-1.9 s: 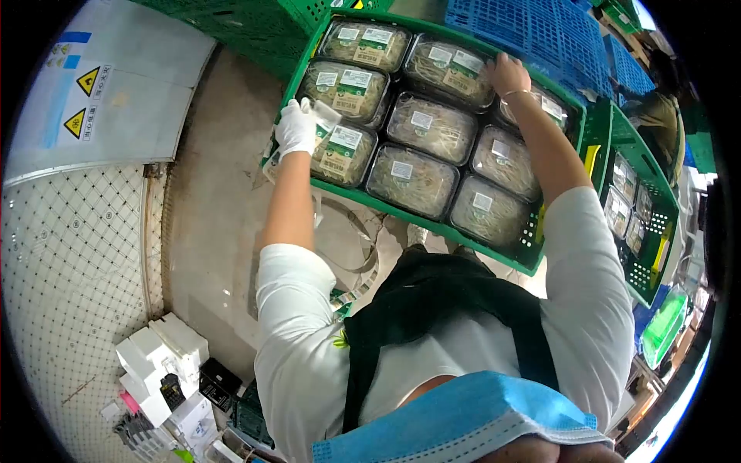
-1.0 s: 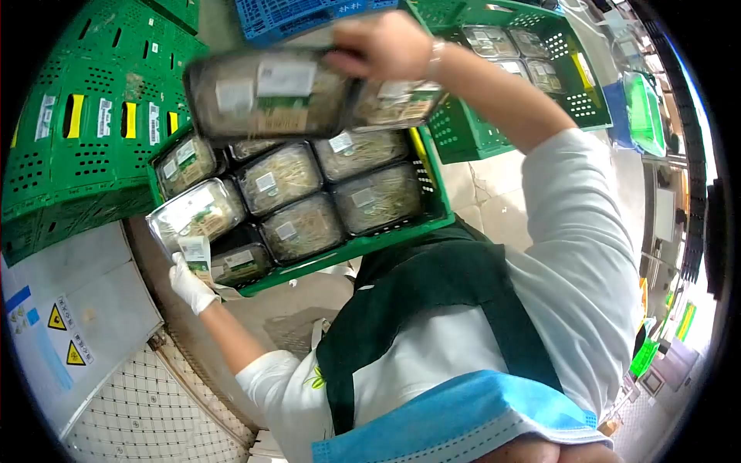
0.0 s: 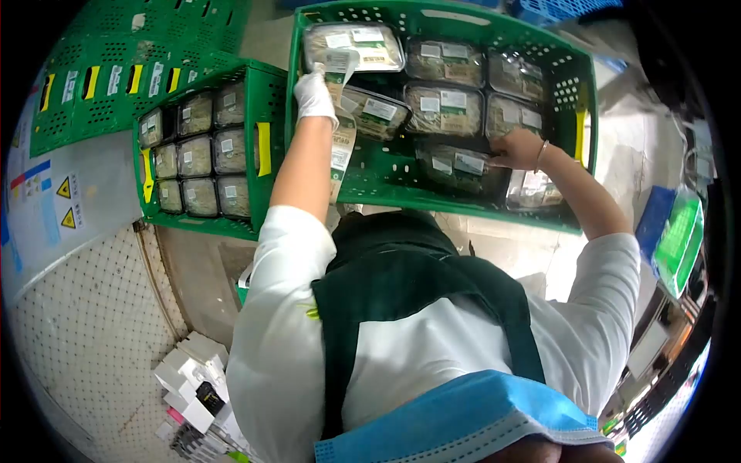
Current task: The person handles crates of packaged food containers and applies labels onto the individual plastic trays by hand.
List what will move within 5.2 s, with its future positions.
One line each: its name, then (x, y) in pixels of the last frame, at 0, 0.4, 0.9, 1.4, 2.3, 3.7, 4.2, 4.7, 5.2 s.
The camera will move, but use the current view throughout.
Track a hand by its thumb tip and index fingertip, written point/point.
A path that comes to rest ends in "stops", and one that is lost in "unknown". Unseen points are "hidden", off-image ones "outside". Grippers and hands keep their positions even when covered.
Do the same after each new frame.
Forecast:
strip of green and white labels: (339, 98) (338, 99) (195, 304) (185, 300) (170, 257) (153, 248) (136, 249) (137, 240) (137, 226)
plastic tray of sprouts: (457, 168) (445, 164) hidden hidden (423, 172) hidden hidden hidden hidden
plastic tray of sprouts: (152, 127) (152, 127) (152, 127) (148, 133) (350, 163) hidden hidden hidden hidden
green and white product label: hidden hidden hidden hidden hidden hidden (155, 198) (172, 191) (172, 191)
green and white product label: hidden hidden hidden hidden hidden hidden hidden (136, 227) (153, 165)
left hand: (318, 62)/(325, 73) (329, 76)/(313, 72) (193, 314)/(196, 301) (180, 305)/(182, 298) (161, 260)/(160, 251) (149, 242)/(149, 232) (135, 253)/(136, 251) (139, 239)/(139, 231) (137, 230)/(138, 228)
right hand: (493, 162)/(502, 155) (456, 146)/(451, 125) (229, 118)/(236, 111) (152, 139)/(159, 140) (383, 179)/(399, 168) (152, 242)/(152, 230) (147, 195)/(146, 184) (132, 232)/(133, 223) (150, 167)/(149, 155)

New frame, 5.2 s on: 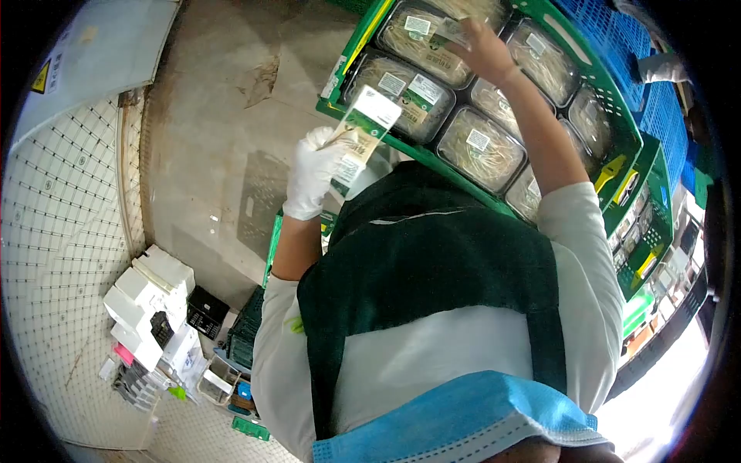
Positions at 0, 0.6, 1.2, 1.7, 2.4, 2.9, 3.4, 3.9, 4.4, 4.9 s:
strip of green and white labels: (361, 133) (414, 139) (407, 105) (482, 153) (490, 168) (471, 156) (496, 194) (411, 197) (433, 291) (471, 271)
green and white product label: hidden (420, 121) (477, 4) (475, 10) stops
green and white product label: hidden hidden hidden (485, 132) (553, 74) stops
green and white product label: hidden hidden hidden hidden (504, 136) (535, 113) (527, 115) stops
green and white product label: hidden hidden hidden hidden hidden hidden (508, 167) (498, 162) (495, 156) (495, 156)
green and white product label: hidden hidden hidden hidden hidden hidden hidden hidden (442, 279) (567, 227)
left hand: (357, 143)/(361, 139) (407, 126)/(409, 121) (394, 117)/(398, 108) (486, 138)/(475, 137) (488, 150)/(489, 131) (454, 161)/(462, 154) (485, 185)/(491, 168) (411, 198)/(409, 190) (427, 289)/(431, 278) (462, 275)/(465, 270)
right hand: (450, 44)/(458, 23) (433, 123)/(429, 109) (481, 9)/outside (520, 127)/(520, 118) (523, 155)/(523, 137) (543, 115)/(553, 102) (520, 184)/(519, 166) (504, 165)/(516, 150) (454, 285)/(453, 275) (564, 220)/(572, 204)

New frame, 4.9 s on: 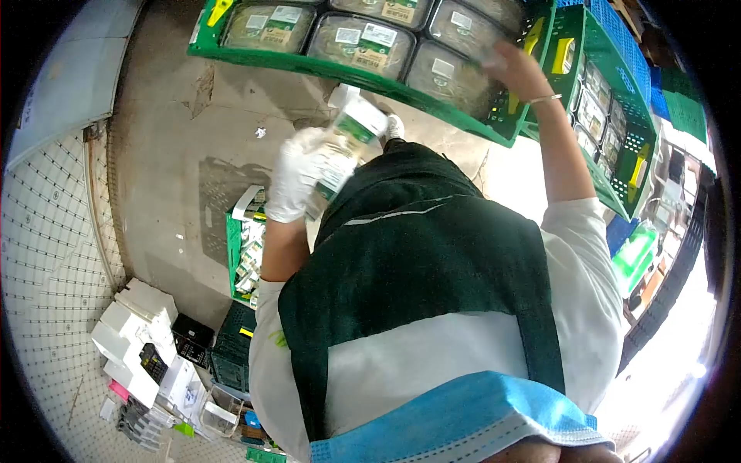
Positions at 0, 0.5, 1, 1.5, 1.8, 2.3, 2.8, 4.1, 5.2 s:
strip of green and white labels: (347, 139) (405, 84) (402, 69) (396, 52) (402, 52) (282, 33) (309, 39) (641, 123) (566, 176)
plastic tray of sprouts: (361, 46) (361, 46) (361, 46) (361, 46) (361, 46) (361, 46) (369, 49) (651, 130) hidden
plastic tray of sprouts: (382, 7) (382, 7) (382, 7) (382, 7) (382, 7) (382, 7) (383, 3) (633, 71) hidden
plastic tray of sprouts: (449, 79) (449, 79) (449, 79) (449, 79) (449, 79) (449, 79) (448, 78) (655, 188) hidden
plastic tray of sprouts: (469, 30) (469, 30) (469, 30) (469, 30) (469, 30) (469, 30) (471, 31) (667, 159) hidden
green and white product label: (484, 75) (464, 93) (464, 93) (464, 93) (464, 93) (464, 93) (464, 93) hidden hidden
green and white product label: hidden hidden (485, 18) (486, 34) (486, 34) (486, 34) (486, 34) hidden hidden
green and white product label: hidden hidden hidden hidden (417, 49) (499, 4) (503, 8) stops
left hand: (337, 147)/(339, 140) (388, 92)/(385, 68) (396, 68)/(387, 69) (376, 50)/(374, 36) (412, 33)/(405, 32) (278, 32)/(290, 30) (342, 5)/(327, 8) (651, 82)/(648, 80) (566, 113)/(556, 112)
right hand: (474, 68)/(478, 51) (461, 71)/(465, 49) (489, 21)/(493, 15) (450, 31)/(446, 18) (431, 38)/(431, 28) (507, 4)/outside (484, 58)/(512, 68) (672, 179)/(669, 186) (603, 98)/(603, 83)

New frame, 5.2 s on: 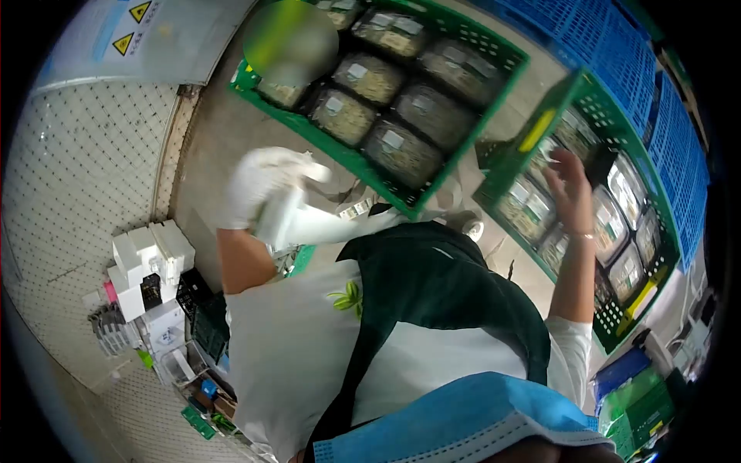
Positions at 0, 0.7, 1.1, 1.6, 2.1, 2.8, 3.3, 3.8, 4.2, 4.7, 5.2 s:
strip of green and white labels: (289, 220) (227, 162) (239, 130) (295, 88) (315, 76) (277, 160) (542, 286) (542, 233) (546, 191) (549, 193) (583, 214)
green plastic crate: (585, 208) (585, 208) (585, 208) (585, 208) (585, 208) (585, 208) (585, 208) (607, 258) (584, 230) (615, 253) (612, 288)
plastic tray of sprouts: (284, 88) (288, 86) (444, 121) hidden hidden hidden hidden hidden hidden hidden hidden
plastic tray of sprouts: hidden (300, 47) (492, 55) hidden hidden hidden hidden hidden hidden hidden hidden
plastic tray of sprouts: (333, 9) (333, 9) (333, 9) (333, 9) (335, 14) (292, 92) (552, 233) (543, 229) stops
plastic tray of sprouts: (391, 31) (391, 31) (391, 31) (391, 31) (392, 34) (492, 22) (594, 291) (569, 271) stops
plastic tray of sprouts: (461, 69) (461, 69) (461, 69) (461, 69) (479, 77) (554, 159) (621, 333) (604, 319) (625, 323) (628, 335) (628, 335)
left hand: (299, 168)/(310, 169) (217, 145)/(225, 146) (231, 104)/(242, 107) (308, 39)/(317, 48) (319, 23)/(326, 24) (289, 140)/(280, 127) (548, 264)/(552, 267) (561, 216)/(548, 204) (565, 169)/(557, 171) (568, 172)/(560, 174) (601, 204)/(595, 203)
right hand: (541, 173)/(550, 154) (312, 56)/(323, 62) (576, 122)/(588, 112) (612, 167)/(624, 176) (420, 27)/(436, 26) (577, 87)/(591, 101) (622, 298)/(627, 299) (636, 301)/(647, 303) (619, 328)/(629, 311) (637, 308)/(647, 308) (617, 334)/(613, 334)

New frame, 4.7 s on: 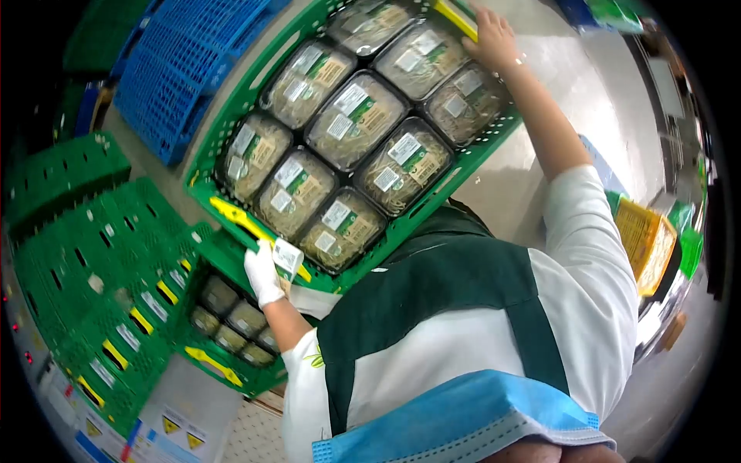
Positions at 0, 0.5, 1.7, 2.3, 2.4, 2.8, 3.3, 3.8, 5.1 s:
strip of green and white labels: (287, 260) (286, 255) (284, 180) (230, 381) (236, 405) outside (188, 461) (178, 439) (174, 425)
green plastic crate: (353, 139) (418, 118) (394, 156) (372, 190) (372, 190) (372, 190) hidden hidden hidden
green and white product label: hidden hidden hidden hidden hidden hidden (188, 455) (176, 429) (176, 374)
left hand: (263, 239)/(269, 242) (273, 225)/(276, 228) (287, 136)/(290, 138) (218, 414)/(219, 413) (230, 447)/(233, 448) outside outside/(185, 460) (173, 439)/(171, 436) (170, 421)/(171, 418)
right hand: (464, 41)/(464, 16) (512, 68)/(514, 68) (528, 214)/(527, 219) (403, 342)/(410, 332) (392, 348)/(398, 341) (236, 389)/(235, 376) outside/(180, 456) (175, 435)/(172, 432) (168, 422)/(167, 417)

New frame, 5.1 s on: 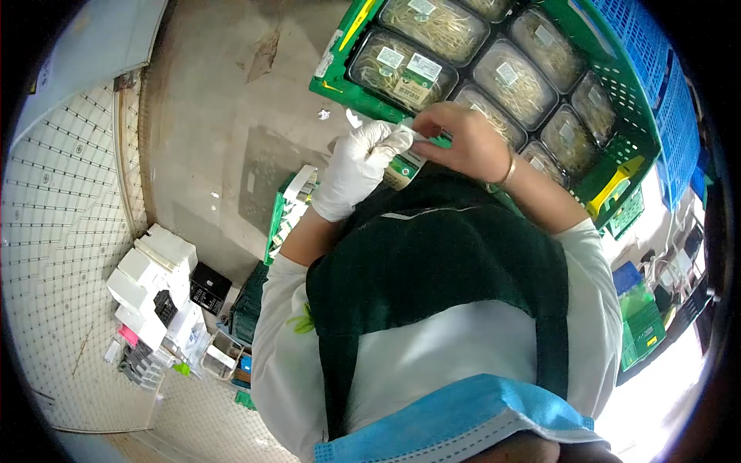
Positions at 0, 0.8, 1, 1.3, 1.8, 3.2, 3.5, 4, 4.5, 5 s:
strip of green and white labels: (403, 162) (411, 126) (425, 117) (402, 93) (468, 124) (483, 171) (490, 173) (485, 180) (470, 192) (517, 202)
green and white product label: (415, 135) (450, 35) stops
green and white product label: hidden (446, 83) (461, 70) outside outside hidden hidden hidden hidden hidden
green and white product label: hidden hidden hidden hidden (485, 100) (576, 77) (576, 77) hidden hidden hidden
left hand: (400, 139)/(402, 131) (405, 122)/(408, 108) (422, 109)/(416, 104) (399, 100)/(404, 99) (469, 117)/(462, 110) (479, 162)/(476, 166) (479, 170)/(479, 160) (489, 178)/(482, 178) (466, 191)/(484, 158) (513, 209)/(510, 194)
right hand: (419, 147)/(420, 128) (444, 113)/(438, 92) (458, 91)/(452, 78) outside (501, 112)/(495, 92) (542, 98)/(554, 83) (545, 146)/(547, 124) (532, 147)/(536, 137) (527, 134)/(532, 124) (591, 179)/(592, 172)

